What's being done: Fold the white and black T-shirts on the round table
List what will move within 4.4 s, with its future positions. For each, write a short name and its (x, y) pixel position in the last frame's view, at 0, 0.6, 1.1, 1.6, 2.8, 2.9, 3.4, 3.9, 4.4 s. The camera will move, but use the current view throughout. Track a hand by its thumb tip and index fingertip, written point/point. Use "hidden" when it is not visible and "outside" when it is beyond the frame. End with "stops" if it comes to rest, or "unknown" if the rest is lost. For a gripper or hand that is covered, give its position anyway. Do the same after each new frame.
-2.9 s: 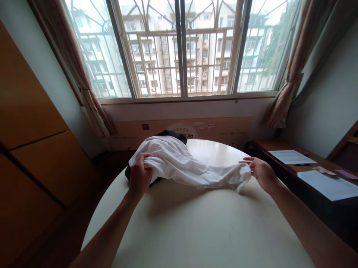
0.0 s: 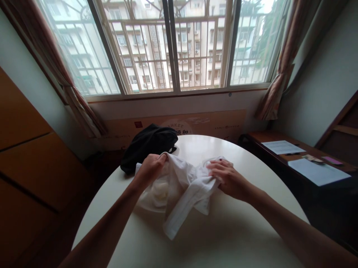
white T-shirt: (182, 188) (193, 183) (197, 180) (195, 174) (188, 180) (188, 179) (184, 182) (188, 176) (185, 175)
left hand: (166, 154)/(158, 167) (158, 168)/(156, 176) (167, 172)/(163, 177) (151, 151)/(148, 161) (145, 157)/(144, 166) (146, 158)/(144, 167) (142, 156)/(142, 162) (124, 151)/(125, 158) (170, 218)/(168, 201)
right hand: (209, 184)/(207, 179) (233, 150)/(233, 157) (238, 158)/(237, 157) (242, 152)/(241, 153) (241, 152)/(239, 154) (234, 158)/(232, 158) (220, 164)/(214, 164) (247, 147)/(240, 150) (222, 175)/(219, 163)

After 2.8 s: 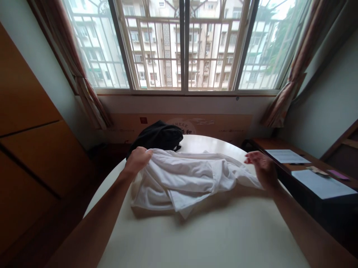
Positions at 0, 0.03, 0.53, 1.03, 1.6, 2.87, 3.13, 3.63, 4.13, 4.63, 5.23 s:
white T-shirt: (191, 177) (191, 177) (188, 179) (192, 173) (189, 172) (195, 181) (191, 181) (198, 180) (193, 204) (191, 202) (211, 206)
left hand: (151, 151)/(150, 159) (152, 152)/(150, 160) (149, 149)/(147, 155) (132, 143)/(132, 150) (173, 211)/(172, 195) (184, 168)/(173, 171) (179, 158)/(169, 165) (189, 162)/(177, 171) (214, 188)/(215, 189) (182, 169)/(190, 168) (172, 261)/(174, 241)
right hand: (248, 155)/(245, 157) (240, 160)/(238, 159) (226, 164)/(220, 163) (255, 151)/(246, 152) (227, 176)/(224, 164) (243, 156)/(242, 159) (224, 176)/(222, 161) (229, 152)/(233, 162) (198, 152)/(193, 146) (237, 211)/(240, 216) (237, 165)/(234, 163)

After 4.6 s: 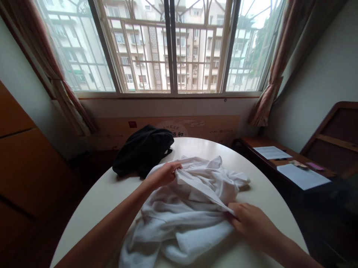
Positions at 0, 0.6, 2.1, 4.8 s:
white T-shirt: (185, 210) (204, 213) (201, 186) (206, 208)
left hand: (174, 175)/(182, 174) outside/(165, 259) (157, 156)/(160, 150) (169, 161)/(165, 162)
right hand: (231, 214)/(233, 219) (227, 167)/(225, 165) (227, 202)/(222, 200) (213, 162)/(211, 154)

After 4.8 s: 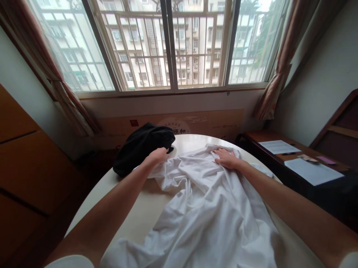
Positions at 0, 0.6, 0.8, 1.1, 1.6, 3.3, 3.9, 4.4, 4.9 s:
white T-shirt: (210, 207) (207, 200) (204, 197) (205, 200) (204, 198) (206, 201) (198, 202) (198, 200) (202, 198)
left hand: (169, 159)/(166, 161) (163, 133)/(162, 133) (163, 129)/(161, 126) (168, 142)/(169, 133) (152, 138)/(151, 140) (159, 218)/(152, 215) (117, 246)/(106, 265) (154, 186)/(154, 177) (190, 147)/(184, 144)
right hand: (215, 159)/(213, 151) (208, 160)/(210, 150) (205, 158)/(208, 149) (209, 155)/(211, 148) (211, 154)/(213, 147) (212, 154)/(213, 148) (213, 154)/(213, 149) (211, 153)/(210, 147) (199, 153)/(200, 147)

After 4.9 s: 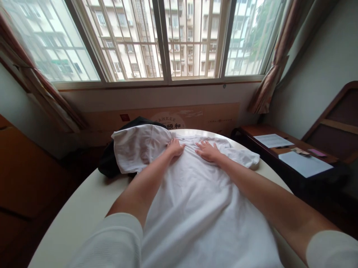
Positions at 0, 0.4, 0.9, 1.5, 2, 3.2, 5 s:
right hand: (195, 149)/(195, 142) (213, 143)/(214, 136) unknown

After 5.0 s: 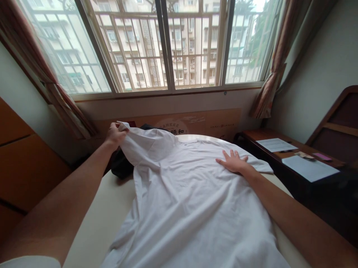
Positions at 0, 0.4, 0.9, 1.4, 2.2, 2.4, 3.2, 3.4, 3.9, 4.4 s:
white T-shirt: (196, 197) (197, 198) (196, 199) (193, 199) (191, 199) (190, 200) (189, 195) stops
left hand: (128, 129)/(121, 127) (128, 153)/(127, 156) (121, 153)/(120, 150) (131, 199)/(140, 185) (133, 209)/(141, 193) (131, 214)/(143, 202) (198, 249)/(200, 250) (188, 186)/(193, 185) (184, 155)/(179, 150) (191, 156)/(189, 149)

